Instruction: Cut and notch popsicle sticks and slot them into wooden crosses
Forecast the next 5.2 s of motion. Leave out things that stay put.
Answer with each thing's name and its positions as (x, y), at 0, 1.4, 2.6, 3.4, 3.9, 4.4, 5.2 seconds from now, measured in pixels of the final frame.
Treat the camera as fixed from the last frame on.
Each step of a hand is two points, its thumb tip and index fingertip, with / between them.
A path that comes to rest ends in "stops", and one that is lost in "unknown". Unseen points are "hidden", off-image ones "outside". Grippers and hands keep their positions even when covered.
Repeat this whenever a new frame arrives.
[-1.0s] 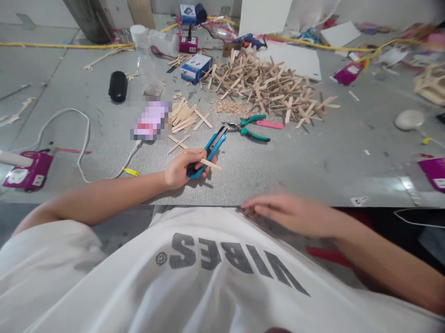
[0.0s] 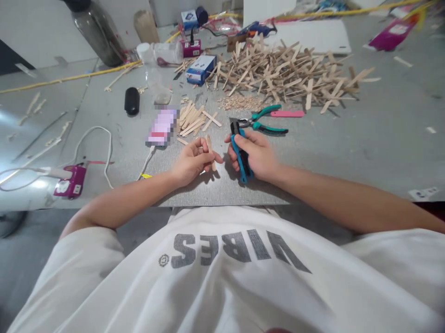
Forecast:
blue utility knife: (240, 154) (250, 185) (248, 185) (249, 189) (247, 190) stops
wooden popsicle stick: (211, 154) (217, 157) stops
left hand: (220, 156)/(203, 152) (222, 170)/(221, 145) (227, 161)/(218, 167) (228, 162)/(218, 169) (232, 160)/(218, 167) (230, 161)/(217, 168) (229, 168)/(221, 142)
right hand: (227, 134)/(227, 143) (218, 166)/(227, 175) (216, 166)/(228, 172) (216, 165)/(228, 174) (218, 164)/(228, 173) (214, 164)/(228, 174) (214, 165)/(227, 174)

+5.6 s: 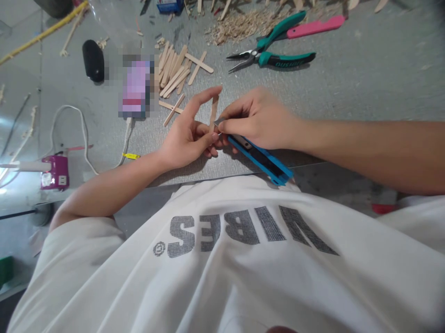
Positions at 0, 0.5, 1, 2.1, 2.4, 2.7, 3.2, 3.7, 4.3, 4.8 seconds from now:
blue utility knife: (256, 156) (253, 156) (257, 159) (255, 145) (253, 146) (247, 143) (247, 143) (251, 152) (258, 156) (263, 158)
left hand: (228, 136)/(217, 91) (226, 135)/(214, 92) (219, 139)/(215, 95) (225, 130)/(212, 84) (228, 127)/(211, 81) (225, 124)/(208, 82) (224, 123)/(207, 83) (225, 129)/(210, 86) (223, 138)/(214, 93) (220, 142)/(216, 94)
right hand: (205, 135)/(224, 140) (210, 134)/(225, 142) (210, 135)/(222, 147) (211, 119)/(220, 138) (220, 121)/(225, 135) (220, 129)/(220, 120) (216, 129)/(218, 123) (205, 131)/(222, 139) (216, 133)/(228, 146) (220, 134)/(230, 147)

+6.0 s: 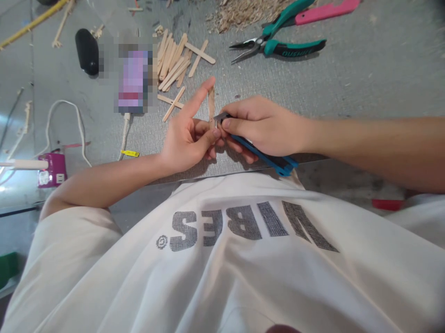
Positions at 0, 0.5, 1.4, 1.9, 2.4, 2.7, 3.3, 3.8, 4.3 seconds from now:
blue utility knife: (257, 150) (265, 155) (281, 105) (221, 90) stops
wooden popsicle stick: (211, 111) (213, 117) (201, 102) (203, 100) (205, 91) (197, 84) (183, 75) (188, 76) (189, 76)
green-handled needle-nose pliers: (270, 41) (270, 41) (270, 41) (270, 41) (264, 41) (272, 2) (241, 86) stops
left hand: (231, 131)/(213, 80) (228, 138)/(216, 88) (224, 112)/(192, 70) (224, 110)/(213, 97) (226, 103)/(214, 118) (217, 92)/(208, 113) (188, 88)/(194, 106) (197, 88)/(199, 99) (200, 84)/(200, 99)
right hand: (222, 128)/(231, 139) (207, 135)/(231, 145) (228, 97)/(241, 103) (217, 80)/(217, 75) (272, 43)/(265, 46) (259, 28)/(257, 23) (233, 99)/(223, 89) (237, 87)/(229, 70) (243, 81)/(230, 71)

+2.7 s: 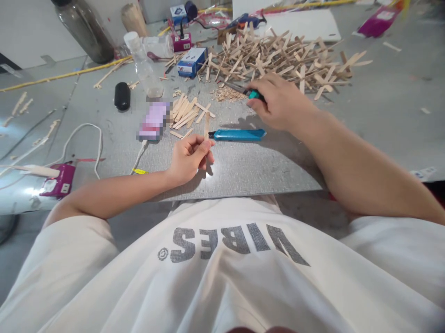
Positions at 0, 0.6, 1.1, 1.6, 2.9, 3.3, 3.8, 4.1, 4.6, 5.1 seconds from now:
wooden popsicle stick: (207, 130) (199, 125) (201, 125) (202, 125) (200, 127) (202, 127) (202, 127) (202, 127) (204, 128) (206, 132)
green-handled needle-nose pliers: (253, 93) (235, 135) (233, 132) (234, 133) (236, 140) (236, 139) (235, 141) (235, 140) (238, 143) (240, 140)
left hand: (220, 137)/(211, 149) (203, 134)/(202, 143) (208, 133)/(205, 139) (210, 132)/(206, 139) (205, 136)/(204, 141) (205, 137)/(206, 140) (207, 138)/(206, 140) (207, 137)/(205, 140) (203, 136)/(204, 147) (204, 137)/(202, 150)
right hand: (246, 103)/(245, 100) (229, 142)/(222, 134) (232, 134)/(227, 123) (236, 131)/(227, 123) (229, 145)/(224, 137) (226, 147)/(223, 137) (226, 148)/(222, 141) (228, 148)/(225, 140) (232, 150)/(228, 147) (242, 145)/(228, 139)

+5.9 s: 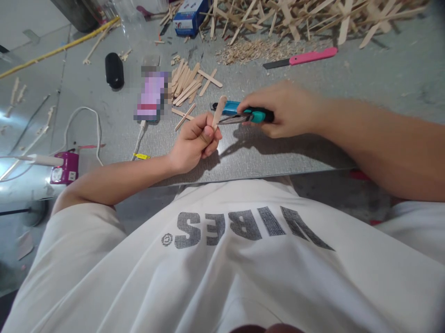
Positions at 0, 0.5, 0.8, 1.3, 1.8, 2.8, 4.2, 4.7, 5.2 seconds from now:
wooden popsicle stick: (217, 116) (215, 118) (212, 103) (208, 97) (206, 96) (209, 97) (211, 103) (200, 99) (204, 97)
green-handled needle-nose pliers: (254, 116) (254, 124) (256, 106) (253, 108) (253, 100) (251, 107) (252, 106) (253, 123) (248, 110)
left hand: (217, 124)/(211, 138) (220, 127)/(209, 149) (211, 115)/(212, 133) (203, 109)/(211, 118) (201, 106)/(210, 115) (211, 112)/(213, 116) (210, 110)/(211, 129) (201, 110)/(207, 126) (204, 105)/(211, 111)
right hand: (244, 124)/(235, 120) (249, 133)/(229, 129) (257, 118)/(238, 104) (249, 121)/(234, 110) (254, 115)/(237, 100) (252, 117)/(237, 109) (251, 121)/(241, 107) (242, 143)/(253, 142) (251, 120)/(238, 107)

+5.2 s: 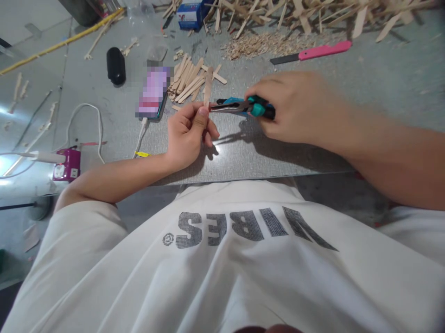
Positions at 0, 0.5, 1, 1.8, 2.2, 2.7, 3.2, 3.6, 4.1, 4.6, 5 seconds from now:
wooden popsicle stick: (207, 93) (205, 92) (213, 94) (215, 96) (214, 99) (215, 101) (212, 103) (211, 100) (213, 99) (214, 103) (217, 106)
green-handled needle-nose pliers: (253, 107) (258, 98) (255, 107) (255, 109) (256, 112) (258, 114) (254, 116) (254, 110) (255, 113) (255, 116) (258, 118)
left hand: (207, 102)/(214, 109) (203, 99)/(213, 106) (212, 102)/(217, 113) (213, 106)/(219, 116) (207, 113)/(216, 122) (210, 114)/(216, 125) (210, 113)/(212, 127) (205, 113)/(213, 122) (211, 110)/(215, 121) (219, 114)/(215, 125) (218, 115)/(215, 132)
right hand: (256, 118)/(242, 105) (255, 110)/(251, 99) (254, 118)/(249, 114) (252, 123)/(244, 119) (253, 125)/(242, 119) (254, 126)/(248, 120) (250, 126)/(247, 124) (248, 122)/(242, 121) (251, 123)/(242, 122) (249, 127)/(248, 126) (245, 131)/(252, 128)

